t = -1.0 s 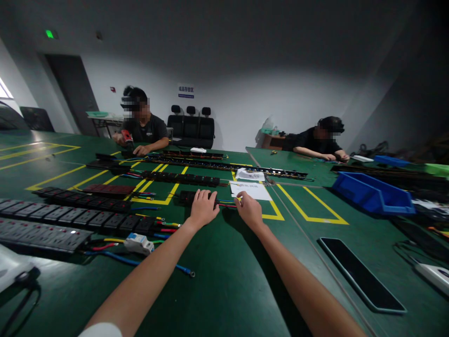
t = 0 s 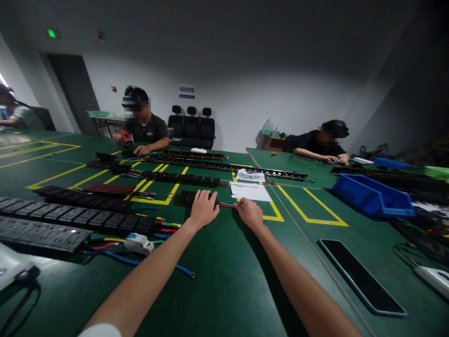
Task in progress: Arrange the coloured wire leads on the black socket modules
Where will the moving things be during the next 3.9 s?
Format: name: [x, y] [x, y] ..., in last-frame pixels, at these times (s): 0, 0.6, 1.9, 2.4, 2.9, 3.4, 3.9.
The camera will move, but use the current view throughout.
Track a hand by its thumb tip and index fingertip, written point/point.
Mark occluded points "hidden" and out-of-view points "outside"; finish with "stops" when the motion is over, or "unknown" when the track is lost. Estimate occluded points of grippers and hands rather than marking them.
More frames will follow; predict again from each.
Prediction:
left hand: [218, 204]/[217, 193] [217, 205]/[217, 193] [218, 205]/[217, 193] [218, 204]/[217, 193] [219, 204]/[217, 191] [217, 206]/[221, 197] [218, 207]/[220, 204]

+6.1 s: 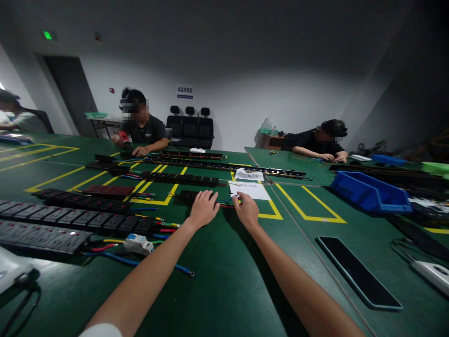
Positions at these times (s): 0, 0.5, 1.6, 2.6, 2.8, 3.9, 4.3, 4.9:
black socket module with coloured wire leads: [201, 199] [201, 199] [200, 200] [209, 207] stops
left hand: [219, 203]/[218, 193] [219, 204]/[218, 193] [217, 202]/[217, 192] [225, 211]/[225, 200] stops
right hand: [236, 196]/[236, 193] [240, 199]/[239, 204] [241, 197]/[240, 200] [250, 195]/[250, 192] unknown

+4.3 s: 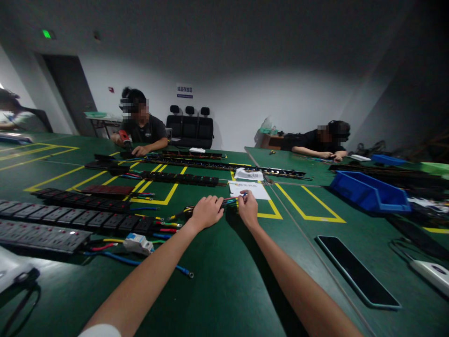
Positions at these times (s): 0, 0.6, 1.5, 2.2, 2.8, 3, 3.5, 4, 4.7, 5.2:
right hand: [241, 196]/[240, 194] [243, 195]/[241, 195] [240, 195]/[249, 192] [238, 194]/[242, 184] [244, 195]/[245, 186] [244, 195]/[247, 190] [243, 189]/[246, 186] [241, 193]/[242, 186] [246, 192]/[247, 191] [245, 194]/[246, 200]

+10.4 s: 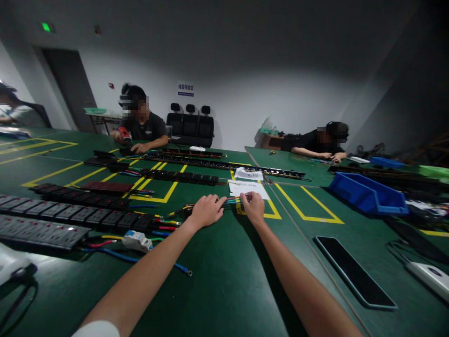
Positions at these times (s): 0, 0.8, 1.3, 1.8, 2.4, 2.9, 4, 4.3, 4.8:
right hand: [242, 192]/[245, 197] [242, 192]/[245, 197] [242, 193]/[245, 197] [242, 192]/[245, 197] [242, 193]/[245, 197] [246, 192]/[246, 198] [238, 189]/[239, 187] [234, 195]/[240, 182] [233, 195]/[236, 182]

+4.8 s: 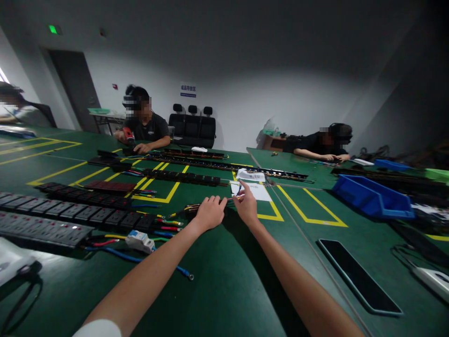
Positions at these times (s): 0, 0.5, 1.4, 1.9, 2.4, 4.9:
right hand: [236, 196]/[238, 183] [235, 197]/[240, 190] [235, 199]/[239, 188] [235, 199]/[240, 189] [243, 193]/[243, 192] [253, 197]/[248, 204]

